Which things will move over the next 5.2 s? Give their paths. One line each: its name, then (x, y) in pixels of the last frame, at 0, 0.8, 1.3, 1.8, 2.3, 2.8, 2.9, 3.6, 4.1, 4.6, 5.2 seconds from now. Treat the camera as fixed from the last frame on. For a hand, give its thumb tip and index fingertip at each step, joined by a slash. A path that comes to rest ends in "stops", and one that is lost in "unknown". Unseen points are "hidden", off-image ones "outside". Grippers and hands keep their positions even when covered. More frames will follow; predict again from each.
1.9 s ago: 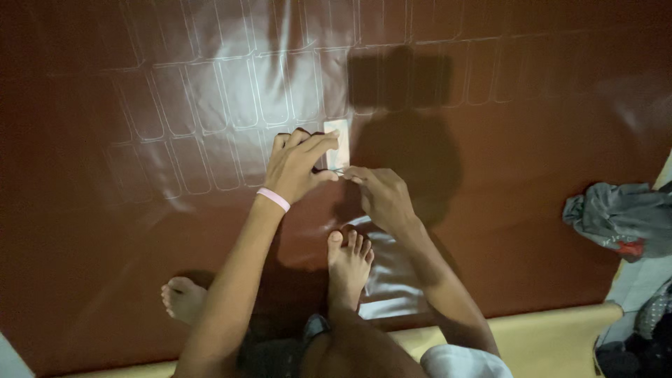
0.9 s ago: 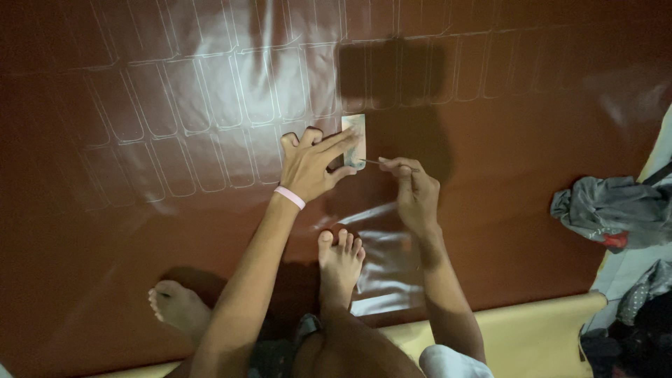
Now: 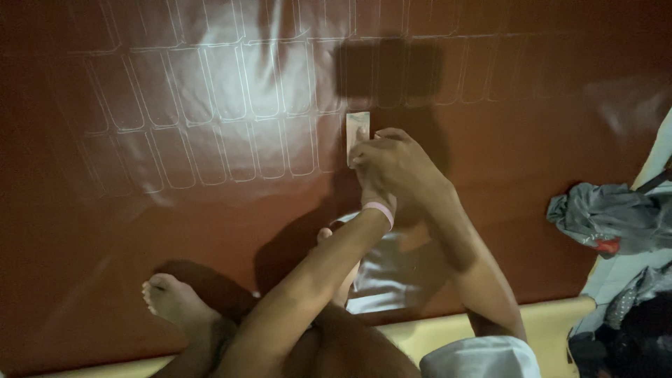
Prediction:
small pale pink card template: (358, 139) (368, 137) (371, 139) (372, 139) (374, 140) (384, 138) (381, 138) (378, 139) (373, 144) (368, 150) (386, 147)
thin silver marking pen: hidden (395, 116) (374, 172) (375, 172) (381, 168) (404, 163) (407, 165) (408, 167) (390, 146) (372, 123) (386, 153)
left hand: (380, 174)/(379, 147) (374, 154)/(376, 135) (364, 154)/(372, 129) (365, 159)/(371, 133) (365, 170)/(375, 133) (378, 167)/(382, 134) (376, 166)/(381, 133) (370, 165)/(376, 135) (386, 169)/(386, 142) (377, 173)/(388, 148) (374, 169)/(377, 150)
right hand: (368, 168)/(358, 161) (411, 120)/(403, 113) (395, 192)/(381, 178) (394, 189)/(381, 178) (397, 180)/(386, 168) (425, 166)/(413, 162) (427, 168)/(414, 163) (428, 169)/(417, 165) (388, 176)/(375, 171) (377, 148)/(376, 128) (414, 197)/(403, 181)

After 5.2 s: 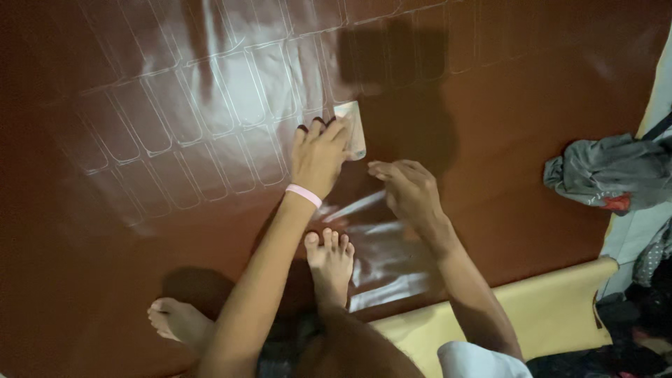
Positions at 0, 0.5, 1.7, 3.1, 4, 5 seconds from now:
small pale pink card template: (351, 131) (346, 133) (351, 119) (328, 150) stops
thin silver marking pen: (361, 137) (369, 157) hidden hidden hidden (319, 206)
left hand: (346, 156)/(345, 136) (347, 158)/(341, 141) (337, 153)/(343, 116) unknown
right hand: (388, 178)/(371, 163) (384, 162)/(376, 162) (384, 182)/(386, 169) (388, 212)/(376, 206) (384, 208)/(381, 199) (433, 325)/(435, 306)

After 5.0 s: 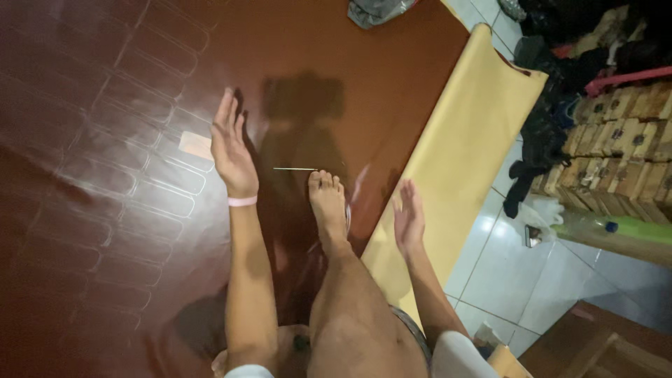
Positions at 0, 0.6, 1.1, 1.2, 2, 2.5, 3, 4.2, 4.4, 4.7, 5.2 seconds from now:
small pale pink card template: (203, 147) (203, 147) (203, 147) (203, 147) (203, 147) (156, 147) (163, 129) (197, 80) (202, 82) (209, 86) (172, 121)
thin silver marking pen: (296, 169) (296, 169) (296, 169) (296, 169) (230, 217) hidden hidden hidden hidden hidden hidden
left hand: (209, 128)/(224, 96) (75, 230)/(59, 222) (36, 287)/(26, 264) (35, 285)/(21, 264) (142, 191)/(116, 178) (131, 208)/(112, 203) (85, 330)/(47, 350) outside (19, 361)/outside outside outside
right hand: (416, 196)/(410, 180) (321, 125)/(314, 106) (222, 142)/(208, 124) (207, 143)/(193, 122) (225, 209)/(220, 209) (161, 166)/(124, 133) (171, 154)/(145, 124) (208, 118)/(197, 89) (219, 115)/(212, 83) (214, 115)/(201, 84) (184, 157)/(146, 121)

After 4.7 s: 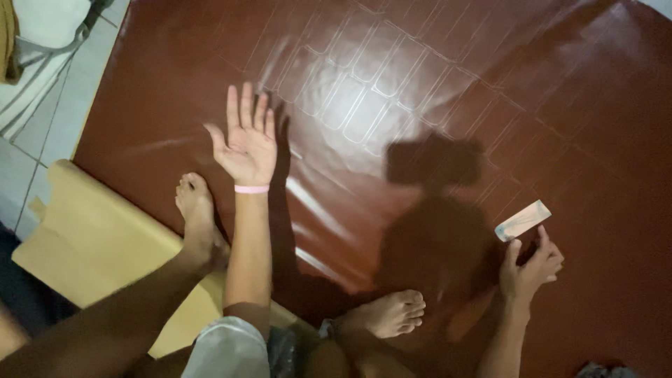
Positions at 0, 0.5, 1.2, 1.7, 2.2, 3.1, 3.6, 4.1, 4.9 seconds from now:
small pale pink card template: (523, 220) (525, 200) (585, 182) (589, 182) (577, 181) (527, 184) (539, 178) (554, 182) (547, 184)
thin silver marking pen: hidden hidden hidden hidden hidden hidden (592, 169) (546, 219) (548, 216)
left hand: (209, 121)/(237, 84) (329, 136)/(405, 114) (505, 193)/(521, 166) (507, 196)/(523, 173) (506, 195)/(520, 173) (497, 202)/(510, 193) (508, 194)/(516, 186) (508, 189)/(520, 189) (511, 192)/(523, 191)
right hand: (515, 239)/(542, 230) (490, 224)/(530, 204) (506, 212)/(546, 189) (503, 208)/(544, 187) (503, 208)/(544, 187) (525, 198)/(529, 184) (594, 182)/(590, 169) (541, 238)/(535, 221) (544, 239)/(538, 221)

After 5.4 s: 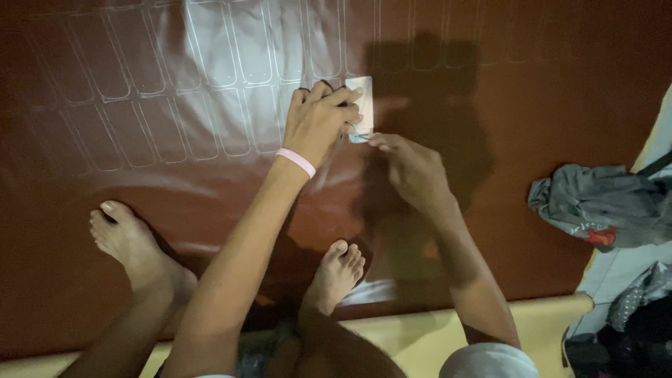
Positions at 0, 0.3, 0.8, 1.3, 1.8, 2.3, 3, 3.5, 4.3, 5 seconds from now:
small pale pink card template: (360, 109) (355, 110) (355, 110) (355, 110) (360, 102) (354, 105) (327, 119) (317, 185) (273, 166) (291, 119)
thin silver marking pen: (371, 139) (367, 158) (360, 195) hidden hidden hidden hidden hidden hidden hidden
left hand: (352, 130)/(357, 122) (337, 127)/(351, 88) (264, 138)/(349, 89) (287, 132)/(355, 95) (327, 111)/(324, 98) (344, 123)/(356, 95) (328, 129)/(320, 108) (329, 172)/(344, 141) (288, 170)/(288, 144) (268, 129)/(273, 108)
right hand: (388, 147)/(379, 139) (404, 147)/(393, 141) (330, 194)/(338, 179) (356, 169)/(356, 164) (378, 112)/(379, 102) (430, 122)/(431, 107) (477, 244)/(497, 251) (436, 258)/(449, 247) (389, 242)/(396, 227) (306, 147)/(309, 110)

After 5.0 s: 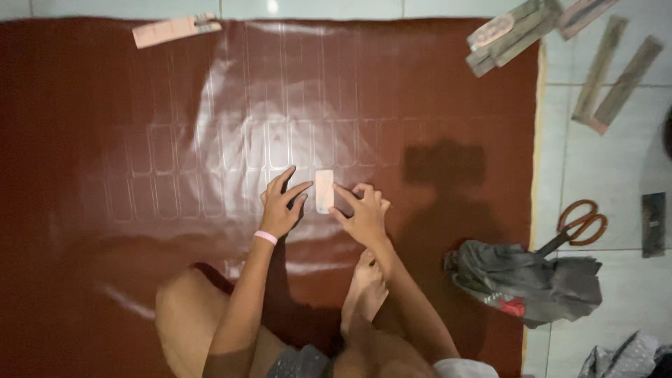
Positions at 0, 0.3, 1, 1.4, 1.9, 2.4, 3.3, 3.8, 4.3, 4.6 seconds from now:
small pale pink card template: (324, 191) (327, 187) (327, 184) (331, 193) (333, 195) (333, 192) (332, 193) (334, 192) (353, 194) (351, 192)
thin silver marking pen: hidden hidden hidden hidden hidden (349, 170) (335, 216) (347, 211) hidden hidden
left hand: (305, 197)/(311, 184) (307, 198)/(317, 185) (318, 201)/(317, 184) (333, 213)/(342, 195) (335, 212)/(346, 195) (335, 208)/(339, 198) (328, 207)/(331, 200) (330, 208)/(334, 200) (349, 212)/(354, 190) (348, 210)/(354, 184)
right hand: (331, 211)/(335, 187) (334, 207)/(339, 184) (334, 206)/(339, 183) (347, 191)/(344, 182) (334, 198)/(326, 194) (361, 174)/(352, 170) (355, 226)/(337, 216) (361, 217)/(350, 211) (380, 202)/(377, 197) (368, 208)/(372, 192)

